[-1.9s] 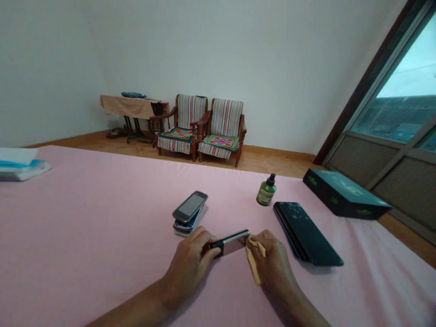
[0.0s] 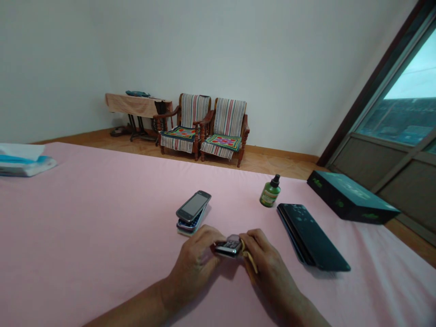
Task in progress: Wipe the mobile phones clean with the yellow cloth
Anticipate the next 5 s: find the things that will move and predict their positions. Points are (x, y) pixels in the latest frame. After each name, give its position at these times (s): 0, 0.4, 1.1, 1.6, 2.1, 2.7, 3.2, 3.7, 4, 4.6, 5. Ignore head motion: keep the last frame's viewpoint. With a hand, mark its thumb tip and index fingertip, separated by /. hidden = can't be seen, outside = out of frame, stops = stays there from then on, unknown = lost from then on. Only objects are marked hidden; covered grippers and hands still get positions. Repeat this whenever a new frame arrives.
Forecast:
yellow cloth: (249, 257) (264, 245) (257, 244) (241, 237) (242, 276) (236, 243) (251, 263) (251, 262) (257, 244) (238, 260) (260, 241)
silver and black keypad phone: (229, 246) (229, 242) (233, 254) (233, 254) (232, 254) (232, 257) (233, 255) (230, 244) stops
left hand: (224, 252)/(229, 249) (217, 254)/(228, 250) (227, 292)/(231, 230) (230, 290)/(231, 223) (231, 290)/(229, 221) (230, 291)/(228, 220) (234, 288)/(241, 260) (230, 271)/(233, 261) (221, 259)/(231, 256) (223, 261)/(228, 268) (225, 255)/(229, 243)
right hand: (246, 251)/(236, 251) (261, 235)/(256, 227) (250, 233)/(247, 235) (237, 234)/(232, 243) (240, 277)/(228, 280) (231, 242)/(222, 247) (240, 243)/(239, 248) (242, 244)/(239, 248) (253, 230)/(249, 231) (235, 254)/(223, 247) (256, 232)/(251, 230)

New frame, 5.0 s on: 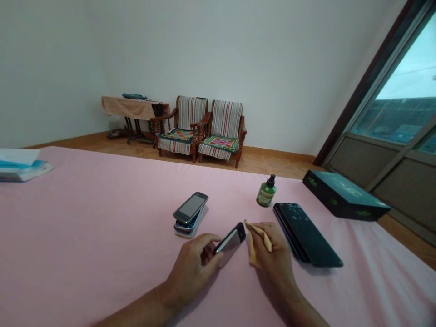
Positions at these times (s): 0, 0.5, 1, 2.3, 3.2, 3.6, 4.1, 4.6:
yellow cloth: (256, 240) (246, 240) (240, 242) (238, 251) (244, 245) (243, 264) (236, 252) (239, 289)
silver and black keypad phone: (230, 243) (234, 255) (235, 257) (234, 257) (233, 254) (232, 253) (232, 255) (232, 252)
left hand: (222, 255)/(226, 244) (230, 283)/(237, 270) (232, 287)/(239, 278) (231, 287)/(234, 284) (230, 283)/(230, 280) (229, 280)/(230, 280) (228, 285)/(229, 279) (232, 283)/(239, 260)
right hand: (252, 231)/(247, 230) (242, 238)/(232, 233) (238, 243)/(230, 249) (239, 253)/(230, 259) (240, 241)/(235, 250) (241, 262)/(232, 271) (233, 255)/(222, 256) (239, 286)/(222, 283)

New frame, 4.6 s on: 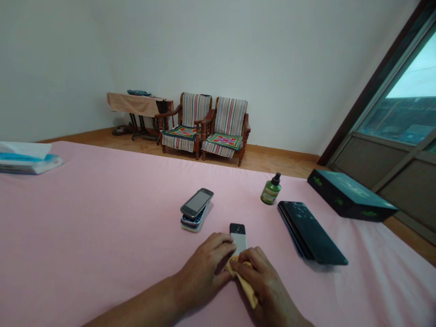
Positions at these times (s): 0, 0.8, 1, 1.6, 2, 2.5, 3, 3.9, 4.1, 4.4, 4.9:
yellow cloth: (244, 282) (250, 233) (245, 226) (253, 271) (244, 284) (254, 270) (254, 265) (244, 259) (243, 271) (259, 267) (251, 266)
silver and black keypad phone: (238, 246) (237, 247) (237, 248) (236, 246) (237, 246) (237, 245) (237, 241) (239, 240) (239, 240) (235, 237) (236, 241)
left hand: (237, 276)/(244, 254) (234, 275)/(241, 259) (234, 274)/(240, 259) (235, 273)/(241, 260) (237, 271)/(240, 262) (234, 272)/(240, 262) (231, 264)/(237, 262) (230, 263)/(234, 266) (230, 263)/(233, 267) (227, 257)/(232, 248) (240, 255)/(234, 244)
right hand: (244, 279)/(227, 275) (248, 230)/(240, 230) (242, 223)/(235, 227) (251, 268)/(237, 267) (246, 280)/(229, 277) (249, 264)/(243, 266) (252, 255)/(245, 255) (242, 256)/(229, 246) (239, 268)/(225, 263) (252, 248)/(249, 259) (238, 250)/(236, 265)

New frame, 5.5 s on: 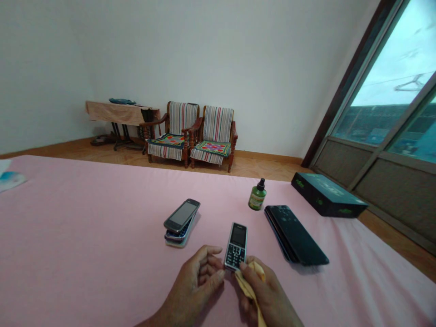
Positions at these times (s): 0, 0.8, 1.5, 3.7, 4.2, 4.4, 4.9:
yellow cloth: (251, 285) (322, 246) (323, 242) (251, 247) (246, 255) (247, 262) (258, 307)
silver and black keypad phone: (236, 247) (292, 218) (293, 222) stops
dark gray touchscreen phone: (182, 215) (182, 215) (182, 215) (237, 276) stops
left hand: (227, 272)/(225, 256) (229, 273)/(226, 264) (228, 275)/(227, 267) (233, 325)/(234, 306) (235, 310)/(236, 304) (235, 311)/(236, 305) (230, 313)/(235, 305)
right hand: (240, 260)/(238, 272) (303, 224)/(307, 236) (298, 231)/(302, 223) (242, 240)/(243, 243) (244, 252)/(243, 265) (244, 260)/(247, 274) (248, 293)/(255, 317)

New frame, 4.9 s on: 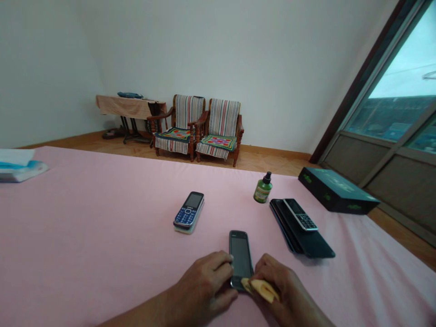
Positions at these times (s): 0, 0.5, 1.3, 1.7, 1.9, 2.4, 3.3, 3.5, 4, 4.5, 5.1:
yellow cloth: (261, 289) (246, 235) (236, 240) (239, 260) (240, 269) (241, 291) (259, 296) (266, 297) (241, 293) (270, 286) (248, 260)
left hand: (233, 292)/(238, 286) (236, 288)/(240, 284) (235, 291)/(236, 286) (232, 292)/(239, 272) (231, 291)/(234, 271) (235, 290)/(242, 264) (235, 298)/(240, 260) (235, 300)/(239, 260) (233, 292)/(240, 266) (234, 294)/(239, 263) (228, 289)/(236, 268)
right hand: (252, 277)/(258, 297) (250, 236)/(242, 240) (244, 243)/(231, 246) (244, 261)/(232, 264) (245, 271)/(232, 271) (241, 288)/(233, 291) (258, 296)/(243, 298) (263, 292)/(250, 297) (239, 288)/(232, 297) (265, 283)/(255, 289) (250, 262)/(244, 269)

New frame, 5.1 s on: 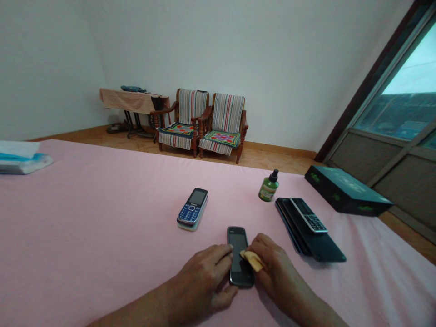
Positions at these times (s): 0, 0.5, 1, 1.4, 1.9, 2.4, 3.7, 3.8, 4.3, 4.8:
yellow cloth: (253, 260) (252, 237) (263, 290) (247, 235) (239, 232) (242, 270) (248, 271) (256, 250) (261, 236) (238, 260)
dark gray touchscreen phone: (240, 256) (239, 255) (239, 256) (239, 256) (239, 255) (238, 256) (232, 239) (230, 239) (241, 245) (240, 241)
left hand: (233, 289)/(240, 268) (230, 287)/(239, 266) (230, 287)/(240, 271) (230, 285)/(240, 269) (231, 283)/(240, 274) (229, 284)/(240, 259) (225, 266)/(235, 256) (223, 262)/(234, 256) (226, 259)/(236, 256) (227, 257)/(235, 258)
right hand: (255, 263)/(249, 270) (254, 239)/(247, 245) (258, 282)/(253, 295) (250, 235)/(242, 240) (243, 233)/(232, 237) (244, 271)/(232, 277) (235, 255)/(233, 262) (244, 238)/(242, 244) (261, 234)/(253, 233) (240, 259)/(225, 249)

